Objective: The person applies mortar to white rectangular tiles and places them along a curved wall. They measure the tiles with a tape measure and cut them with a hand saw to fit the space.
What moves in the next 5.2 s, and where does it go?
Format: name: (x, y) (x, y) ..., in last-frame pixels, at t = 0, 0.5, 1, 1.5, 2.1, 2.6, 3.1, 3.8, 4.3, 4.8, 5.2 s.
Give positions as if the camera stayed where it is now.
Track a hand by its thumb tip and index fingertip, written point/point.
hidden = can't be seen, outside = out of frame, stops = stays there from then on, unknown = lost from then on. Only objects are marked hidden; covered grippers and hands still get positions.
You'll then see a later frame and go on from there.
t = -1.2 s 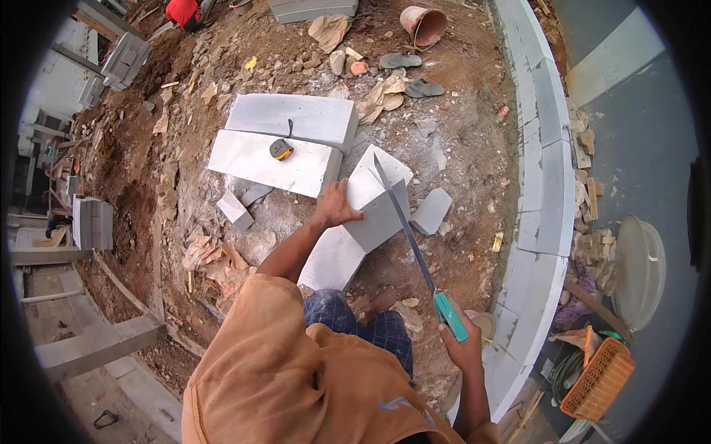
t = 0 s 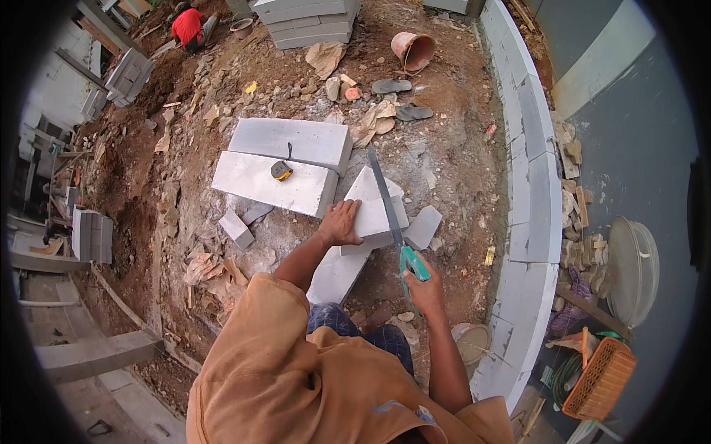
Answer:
hand saw with teal handle: (396, 228) (396, 234) (393, 230) (394, 236) (386, 243) (382, 234) (383, 243) (360, 266) (357, 267) (358, 279) (359, 282)
short white concrete block: (374, 223) (376, 225) (373, 225) (371, 221) (371, 227) (368, 226) (363, 218) (362, 229) (361, 226) stops
left hand: (359, 246)/(357, 205) (360, 245)/(358, 204) (361, 246)/(358, 206) (359, 243)/(355, 203) (352, 250)/(347, 208) (349, 246)/(344, 205) (348, 245)/(341, 205) (340, 257)/(324, 214) (342, 252)/(326, 213) (341, 253)/(325, 212) (337, 249)/(323, 208)
right hand: (404, 279)/(413, 260) (405, 293)/(413, 275) (406, 289)/(414, 271) (409, 292)/(416, 273) (397, 295)/(406, 274) (396, 287)/(403, 267) (402, 303)/(409, 281) (374, 324)/(385, 301) (374, 330)/(383, 308) (373, 346)/(383, 324) (376, 350)/(386, 327)

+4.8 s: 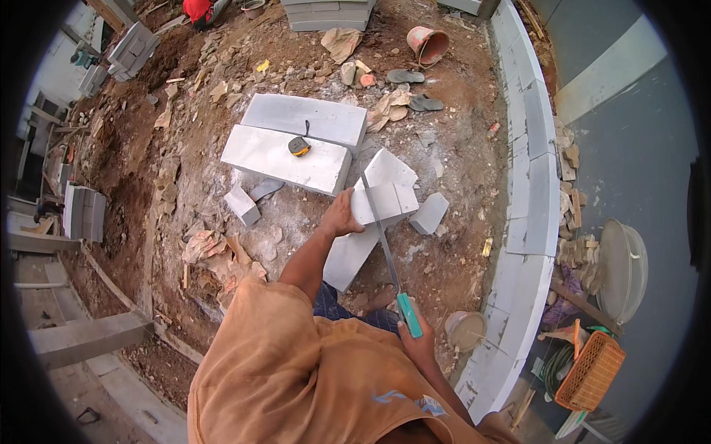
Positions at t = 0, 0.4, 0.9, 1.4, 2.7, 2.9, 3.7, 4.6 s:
hand saw with teal handle: (387, 251) (388, 254) (393, 265) (393, 263) (386, 244) (379, 222) (422, 231) (417, 256)
right hand: (400, 318)/(410, 296) (403, 322)/(413, 299) (405, 328)/(415, 304) (409, 325)/(418, 301) (403, 305)/(412, 280) (398, 279)/(406, 257) (438, 294)/(444, 278) (437, 314)/(443, 293)

